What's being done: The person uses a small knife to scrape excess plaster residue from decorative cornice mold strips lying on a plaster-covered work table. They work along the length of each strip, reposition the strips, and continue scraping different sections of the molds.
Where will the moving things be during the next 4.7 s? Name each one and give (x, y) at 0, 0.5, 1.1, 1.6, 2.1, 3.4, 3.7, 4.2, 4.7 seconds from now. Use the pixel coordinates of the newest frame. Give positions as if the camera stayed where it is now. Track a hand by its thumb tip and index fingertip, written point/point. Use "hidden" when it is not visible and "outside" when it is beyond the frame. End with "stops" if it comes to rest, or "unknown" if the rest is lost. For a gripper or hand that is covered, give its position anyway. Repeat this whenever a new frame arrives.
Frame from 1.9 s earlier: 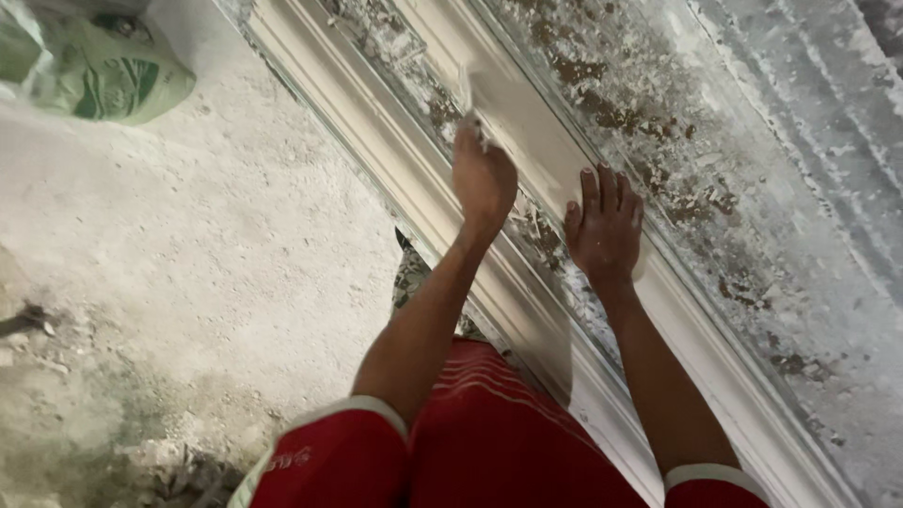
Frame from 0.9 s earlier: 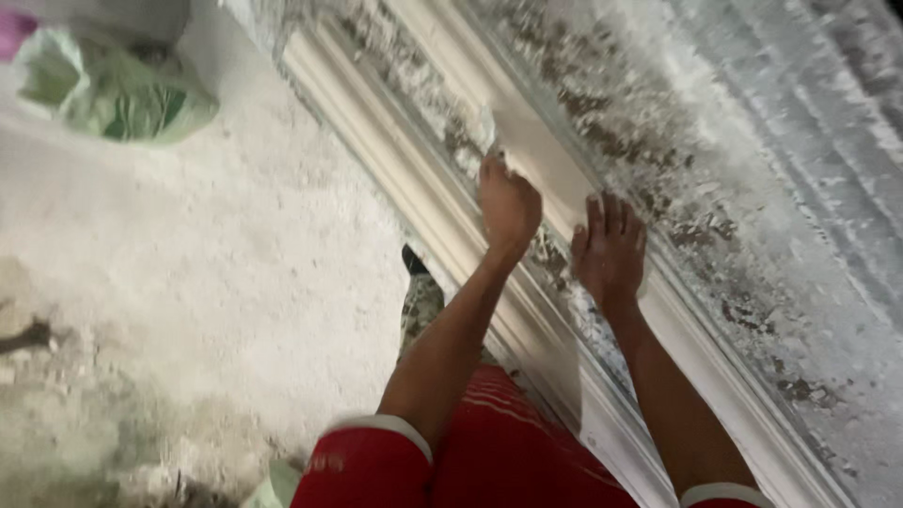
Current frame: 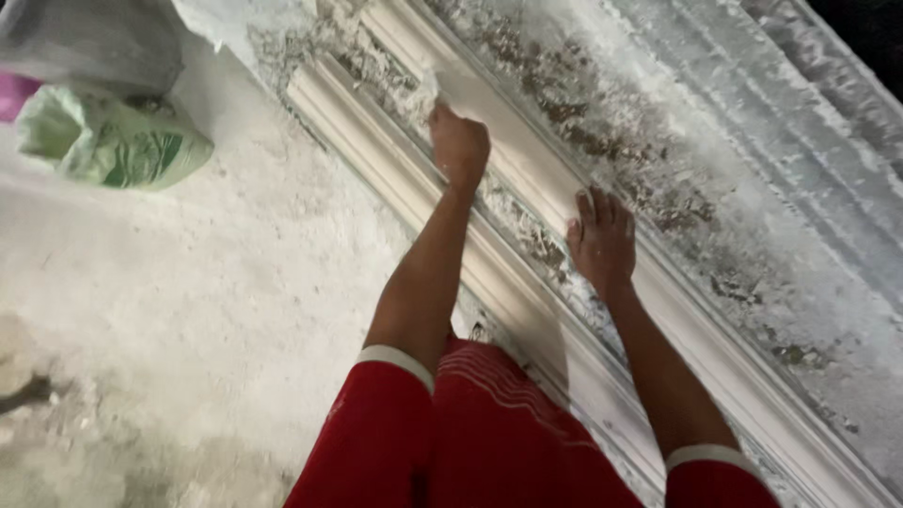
small plaster-coated knife: (433, 99) (441, 139) (462, 147) (463, 156) (467, 164) (560, 254) (624, 318) (699, 399) (698, 399)
left hand: (478, 137)/(452, 112) (411, 152)/(420, 144) (416, 143)/(441, 140) (418, 156)/(443, 154) (425, 179)/(458, 170) (531, 259)/(537, 259) (593, 316)/(605, 319) (670, 401)/(667, 392) (673, 402)/(651, 390)
right hand: (573, 219)/(583, 194) (585, 243)/(601, 221) (572, 322)/(604, 318) (567, 317)/(601, 310) (563, 319)/(597, 310) (615, 402)/(639, 403) (697, 448)/(733, 455) (704, 450)/(742, 453) (688, 437)/(719, 447)

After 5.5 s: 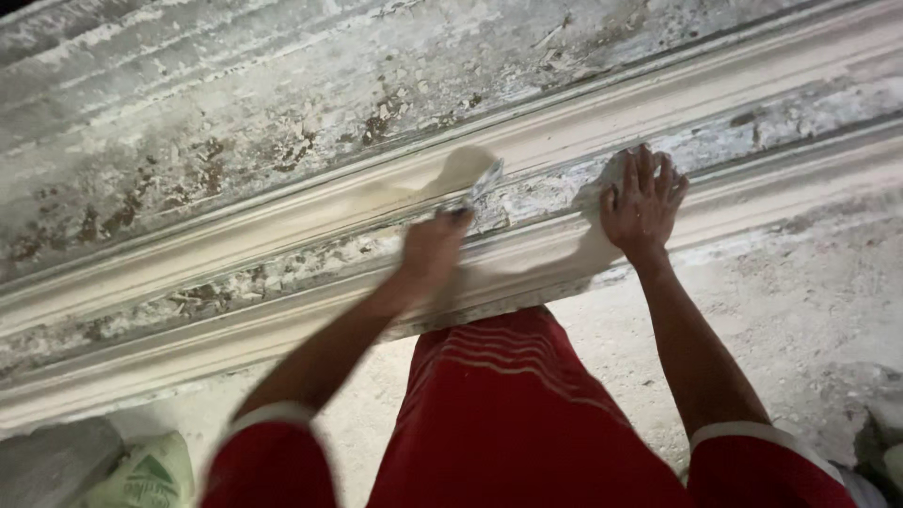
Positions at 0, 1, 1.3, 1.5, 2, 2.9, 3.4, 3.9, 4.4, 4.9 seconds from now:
small plaster-coated knife: (471, 195) (444, 197) (608, 147) (507, 172) (595, 152) (702, 124) (814, 89) (850, 62) (493, 257) (338, 412)
left hand: (441, 229)/(449, 223) (443, 222)/(452, 208) (596, 176)/(585, 171) (509, 198)/(518, 179) (597, 180)/(603, 163) (702, 151)/(708, 138) (780, 129)/(788, 116) (816, 104)/(825, 87) (504, 281)/(475, 261) (359, 423)/(343, 415)
right hand: (611, 190)/(634, 153) (606, 185)/(633, 142) (611, 189)/(642, 144) (730, 152)/(751, 125) (793, 114)/(823, 71) (785, 132)/(820, 87) (771, 142)/(832, 88) (803, 116)/(851, 74) (739, 116)/(740, 107) (404, 281)/(394, 268)

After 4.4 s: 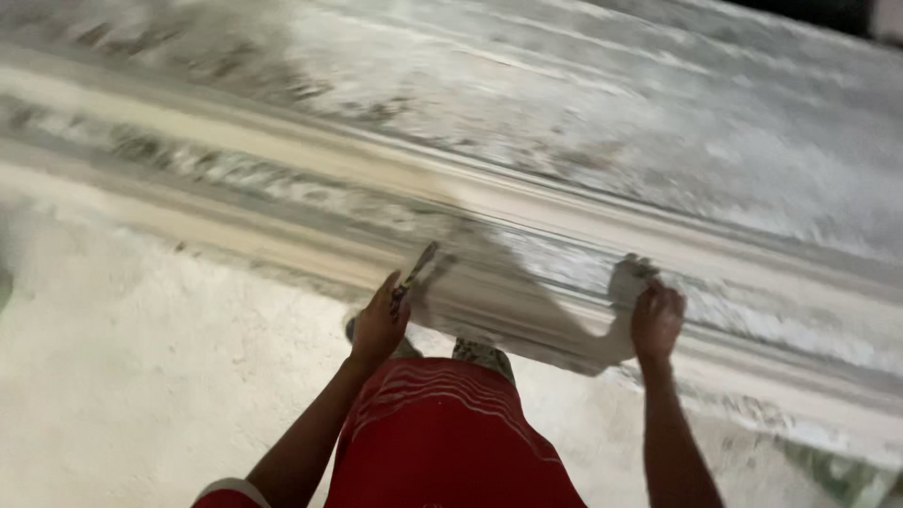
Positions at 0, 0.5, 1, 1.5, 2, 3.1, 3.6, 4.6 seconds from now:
small plaster-coated knife: (411, 278) (189, 331) (119, 310) (15, 204) (25, 154) (51, 162) (3, 144) outside
left hand: (407, 303)/(394, 272) (200, 352)/(191, 337) (130, 327)/(128, 323) (36, 212)/(48, 219) (37, 182)/(37, 152) (58, 189)/(62, 172) (33, 164)/(40, 159) (37, 166)/(27, 149)
right hand: (645, 285)/(650, 279) (326, 252)/(326, 237) (164, 259)/(166, 252) (39, 239)/(22, 198) (37, 167)/(45, 152) (35, 164)/(57, 159) outside/(12, 142) outside

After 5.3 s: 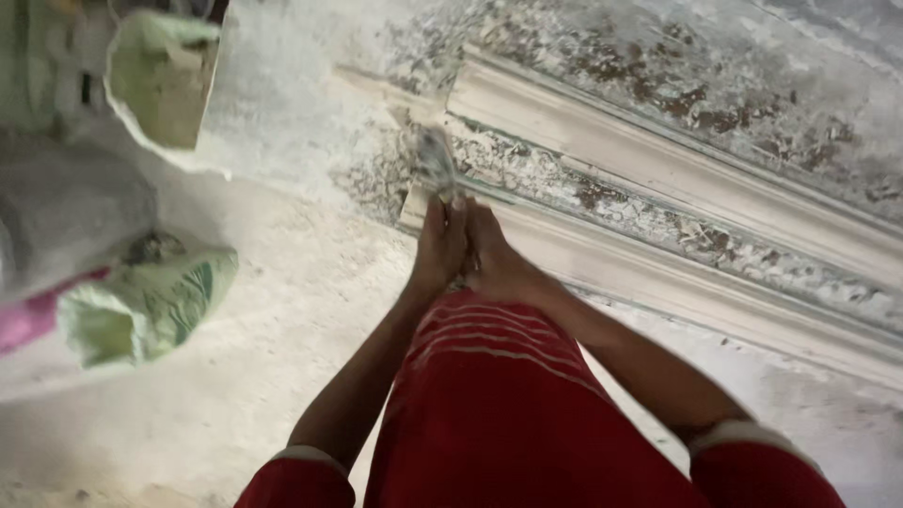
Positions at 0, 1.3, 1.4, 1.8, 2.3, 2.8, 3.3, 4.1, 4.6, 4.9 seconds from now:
small plaster-coated knife: (446, 183) (449, 188) (460, 191) (463, 192) (517, 215) (574, 238) (620, 250) (797, 314) (862, 340) outside
left hand: (453, 204)/(449, 189) (424, 170)/(452, 170) (438, 178)/(450, 173) (448, 182)/(465, 182) (497, 206)/(522, 202) (555, 224)/(569, 223) (605, 240)/(620, 236) (782, 302)/(798, 301) (850, 327)/(859, 324) (902, 350)/outside
right hand: (465, 259)/(465, 204) (599, 290)/(670, 304) (597, 291)/(670, 305) (597, 292)/(670, 309) (596, 292)/(667, 310) (589, 289)/(668, 305) (577, 281)/(647, 297) (724, 319)/(766, 333) (813, 358)/(845, 367) (818, 368)/(832, 369)

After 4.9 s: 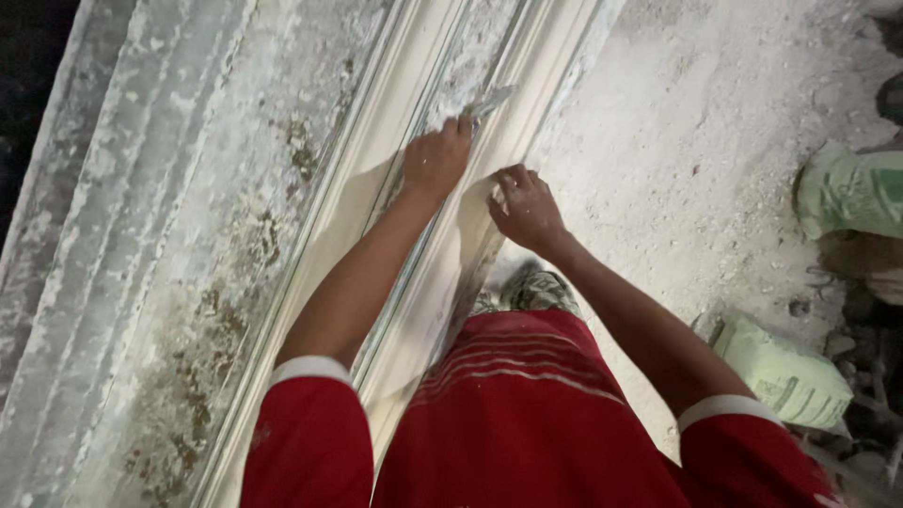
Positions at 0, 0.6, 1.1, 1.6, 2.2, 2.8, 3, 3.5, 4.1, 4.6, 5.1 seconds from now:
small plaster-coated knife: (478, 110) (522, 0) outside outside outside outside outside outside outside outside (542, 178)
left hand: (459, 136)/(460, 120) (501, 29)/(502, 12) (511, 9)/outside outside outside outside outside outside outside outside (568, 160)/(545, 186)
right hand: (493, 199)/(499, 174) (548, 65)/(565, 13) (561, 18)/(574, 16) outside outside outside outside outside outside outside outside

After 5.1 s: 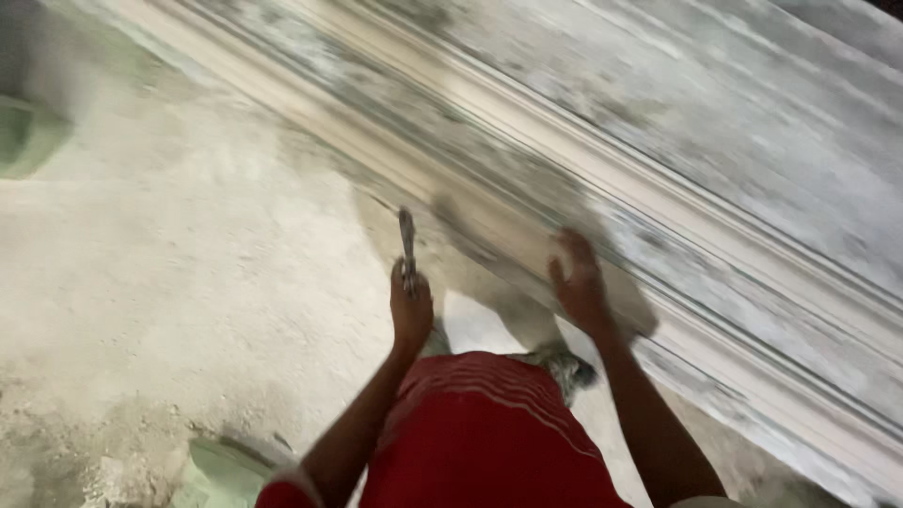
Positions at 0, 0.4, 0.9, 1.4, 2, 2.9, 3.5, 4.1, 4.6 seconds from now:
small plaster-coated knife: (408, 254) (276, 275) (191, 172) outside outside outside (73, 4) outside (97, 14)
left hand: (419, 278)/(402, 259) (295, 290)/(279, 278) (210, 188)/(186, 175) (86, 13)/outside (116, 11)/(92, 2) (91, 2)/outside (87, 19)/(70, 9) (28, 5)/(56, 5) (59, 17)/(83, 20)
right hand: (553, 258)/(560, 234) (359, 211)/(355, 199) (232, 87)/(234, 83) (193, 39)/(188, 27) (153, 16)/outside (144, 13)/outside (150, 24)/outside (169, 45)/(175, 21) (215, 107)/(235, 91)

